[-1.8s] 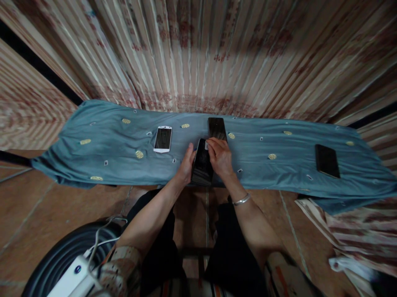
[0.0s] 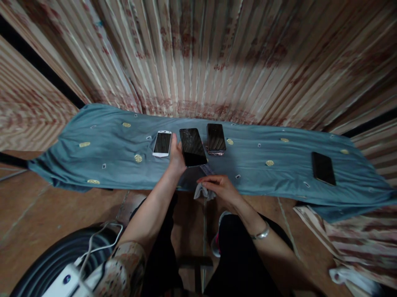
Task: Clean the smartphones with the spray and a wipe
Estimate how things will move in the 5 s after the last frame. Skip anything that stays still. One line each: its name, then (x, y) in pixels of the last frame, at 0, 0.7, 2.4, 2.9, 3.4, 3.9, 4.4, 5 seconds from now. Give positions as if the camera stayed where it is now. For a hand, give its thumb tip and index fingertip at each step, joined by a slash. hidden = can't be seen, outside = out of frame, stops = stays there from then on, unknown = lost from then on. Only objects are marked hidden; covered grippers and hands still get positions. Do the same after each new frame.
black smartphone: (193, 147) (211, 148) (218, 134) stops
white wipe: (203, 191) (226, 178) (224, 156) (224, 158) (222, 161) (222, 161) (213, 155) (194, 154)
left hand: (175, 130)/(197, 132) (196, 134)/(217, 137) (218, 146)/(213, 142) (216, 148)/(212, 143) (215, 147)/(211, 144) (215, 147)/(210, 143) (208, 146)/(208, 146) (195, 153)/(196, 158)
right hand: (199, 183)/(198, 184) (221, 161)/(224, 168) (222, 141)/(222, 149) (223, 144)/(222, 149) (222, 147)/(220, 149) (222, 147)/(223, 144) (217, 148)/(216, 144) (204, 154)/(200, 150)

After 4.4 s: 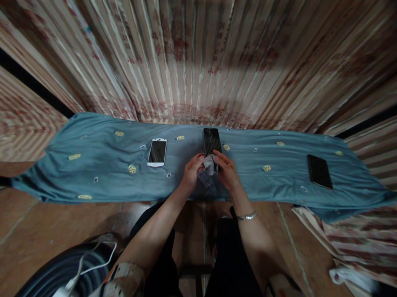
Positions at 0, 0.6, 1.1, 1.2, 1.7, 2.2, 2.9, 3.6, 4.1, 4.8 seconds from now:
white wipe: (209, 164) (190, 164) (178, 164) (177, 164) (178, 164) (182, 164) (178, 167) (181, 169) (185, 167) (189, 166)
clear spray bottle with blue cap: (204, 178) (204, 178) (199, 172) (200, 174) (193, 179) (188, 178) (190, 179) (199, 178) (200, 180) (202, 184)
left hand: (204, 156)/(204, 154) (191, 163)/(193, 168) (174, 162)/(175, 168) (174, 158)/(173, 165) (178, 159)/(183, 162) (181, 163)/(183, 166) (180, 162)/(183, 165) (174, 162)/(180, 162) (168, 160)/(175, 160) (167, 162)/(152, 146)
right hand: (213, 157)/(212, 151) (200, 163)/(197, 158) (198, 174)/(197, 167) (194, 170)/(194, 169) (189, 174)/(185, 162) (184, 180)/(184, 162) (184, 180)/(182, 163) (195, 166)/(194, 157) (186, 161)/(189, 163) (191, 159)/(193, 160)

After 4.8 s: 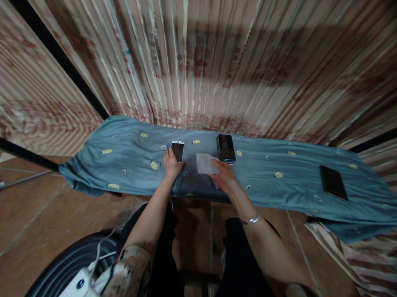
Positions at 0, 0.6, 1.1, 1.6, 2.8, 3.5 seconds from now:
white smartphone: (177, 153) (189, 156) (210, 168) (210, 170) (213, 170) (213, 173)
white wipe: (207, 164) (215, 163) hidden hidden (222, 150) (220, 152)
left hand: (183, 162)/(171, 146) (192, 166)/(179, 148) (208, 184)/(201, 156) (200, 164)/(201, 163) (208, 169)/(215, 172) (210, 170)/(219, 169)
right hand: (209, 158)/(210, 160) (219, 158)/(219, 159) (223, 156)/(223, 158) (224, 158)/(225, 157) (215, 162)/(215, 150) (209, 165)/(214, 149)

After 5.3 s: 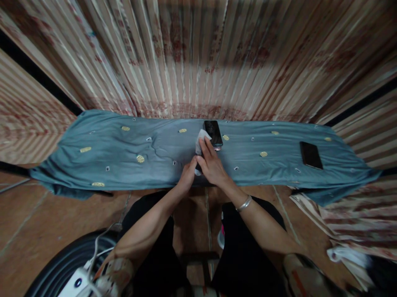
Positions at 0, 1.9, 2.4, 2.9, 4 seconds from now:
white wipe: (202, 140) (188, 156) (187, 156) (200, 142) (200, 149)
right hand: (196, 157)/(197, 138) (178, 177)/(181, 155) (181, 175)/(181, 156) (193, 159)/(193, 141) (202, 146)/(199, 140)

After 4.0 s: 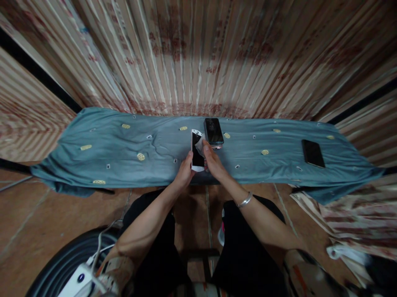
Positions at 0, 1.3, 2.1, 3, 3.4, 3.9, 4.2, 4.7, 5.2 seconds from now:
white smartphone: (198, 150) hidden (190, 151) (192, 152) (199, 159) (197, 161) (194, 151) (187, 152) (188, 149)
white wipe: (201, 147) (200, 153) (196, 170) (189, 161) (198, 149) (196, 149) (189, 158) (186, 165) (191, 161)
right hand: (203, 144)/(199, 138) (208, 141)/(194, 145) (199, 167)/(193, 165) (192, 161)/(185, 156) (202, 152)/(194, 145) (201, 152)/(194, 144) (191, 159)/(186, 152) (187, 167)/(183, 163) (194, 165)/(187, 161)

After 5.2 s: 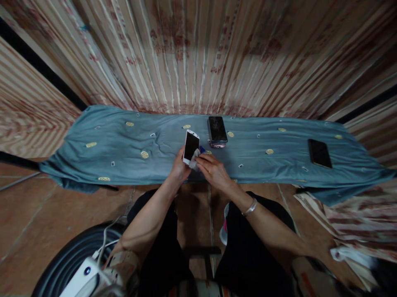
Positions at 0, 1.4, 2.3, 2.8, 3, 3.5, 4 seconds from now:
white smartphone: (191, 148) (201, 157) (188, 148) (178, 144) (178, 144) (189, 145) hidden
white wipe: (195, 159) (200, 142) (192, 145) (182, 154) (179, 156) (183, 148) (200, 136)
left hand: (186, 146)/(194, 146) (196, 151)/(203, 149) (182, 144)/(188, 143) (172, 141)/(180, 143) (171, 140)/(180, 143) (177, 146)/(188, 145) unknown
right hand: (197, 164)/(191, 160) (203, 151)/(197, 139) (195, 153)/(188, 141) (188, 165)/(177, 152) (185, 167)/(174, 154) (190, 161)/(178, 146) (203, 147)/(197, 131)

